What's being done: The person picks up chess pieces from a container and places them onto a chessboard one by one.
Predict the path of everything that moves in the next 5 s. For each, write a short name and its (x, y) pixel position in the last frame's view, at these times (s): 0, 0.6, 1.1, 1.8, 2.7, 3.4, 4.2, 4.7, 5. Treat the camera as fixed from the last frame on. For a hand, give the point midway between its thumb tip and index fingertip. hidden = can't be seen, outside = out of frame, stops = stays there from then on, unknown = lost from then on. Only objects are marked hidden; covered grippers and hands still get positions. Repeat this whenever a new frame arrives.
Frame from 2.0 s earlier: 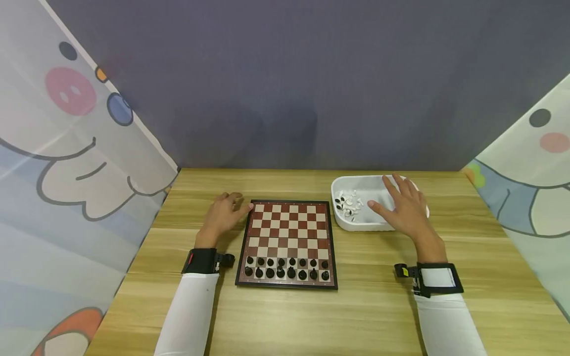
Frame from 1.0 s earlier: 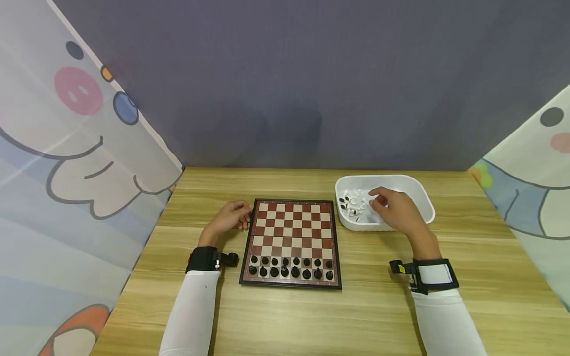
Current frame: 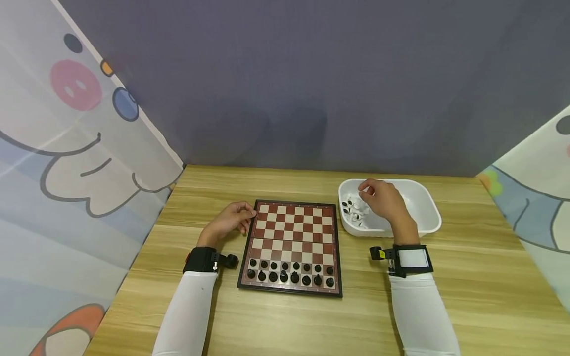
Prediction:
white chess bishop: hidden hidden (357, 202) (356, 201) (352, 192) (330, 193) (314, 203) (309, 208) (310, 209)
right hand: (363, 192) (362, 201) (363, 202) (363, 199) (357, 188) (334, 191) (315, 201) (309, 206) (309, 207)

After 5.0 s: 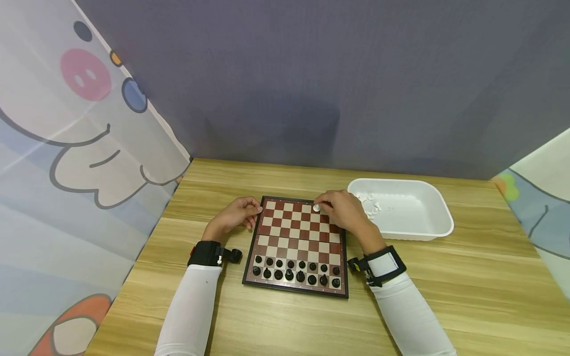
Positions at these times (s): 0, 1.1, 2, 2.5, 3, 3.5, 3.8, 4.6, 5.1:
white chess queen: hidden hidden hidden hidden hidden hidden hidden (368, 213) (374, 203)
right hand: (317, 206) (315, 205) (338, 191) (356, 189) (364, 194) (368, 208) (370, 209) (372, 216) (375, 208)

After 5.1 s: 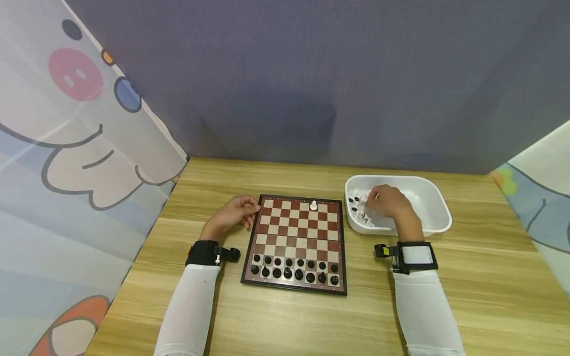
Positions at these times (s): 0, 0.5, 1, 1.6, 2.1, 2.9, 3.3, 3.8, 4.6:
white chess queen: (372, 200) (374, 188) (373, 179) (370, 179) (365, 178) (330, 186) (319, 187) (307, 193) (304, 199)
right hand: (373, 205) (374, 190) (377, 180) (375, 178) (373, 175) (335, 183) (322, 187) (309, 188) (302, 195)

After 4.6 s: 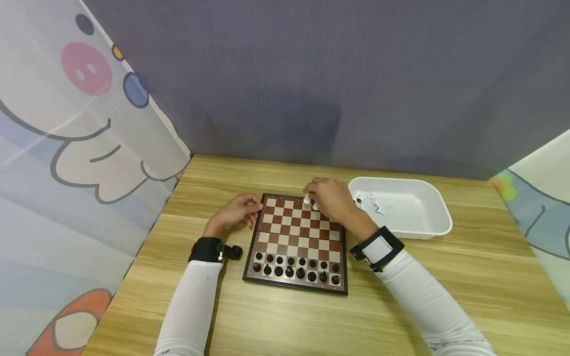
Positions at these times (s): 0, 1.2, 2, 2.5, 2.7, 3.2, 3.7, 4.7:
right hand: (306, 194) (305, 201) (311, 198) (340, 185) (354, 182) (368, 181) (365, 190) (357, 198)

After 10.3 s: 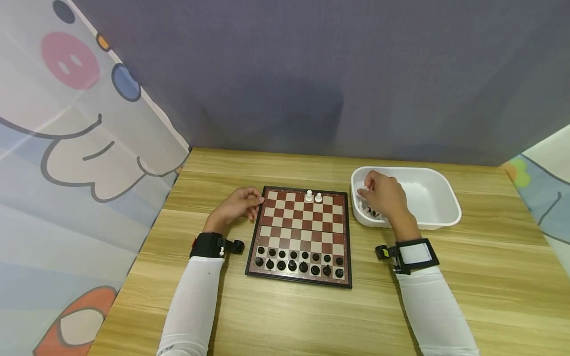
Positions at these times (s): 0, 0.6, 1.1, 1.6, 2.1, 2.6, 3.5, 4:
white chess king: (362, 190) (363, 188) (362, 185) (360, 180) (349, 179) (338, 179) (307, 186) (300, 190)
right hand: (368, 191) (369, 188) (368, 185) (365, 179) (357, 177) (348, 179) (316, 181) (303, 185)

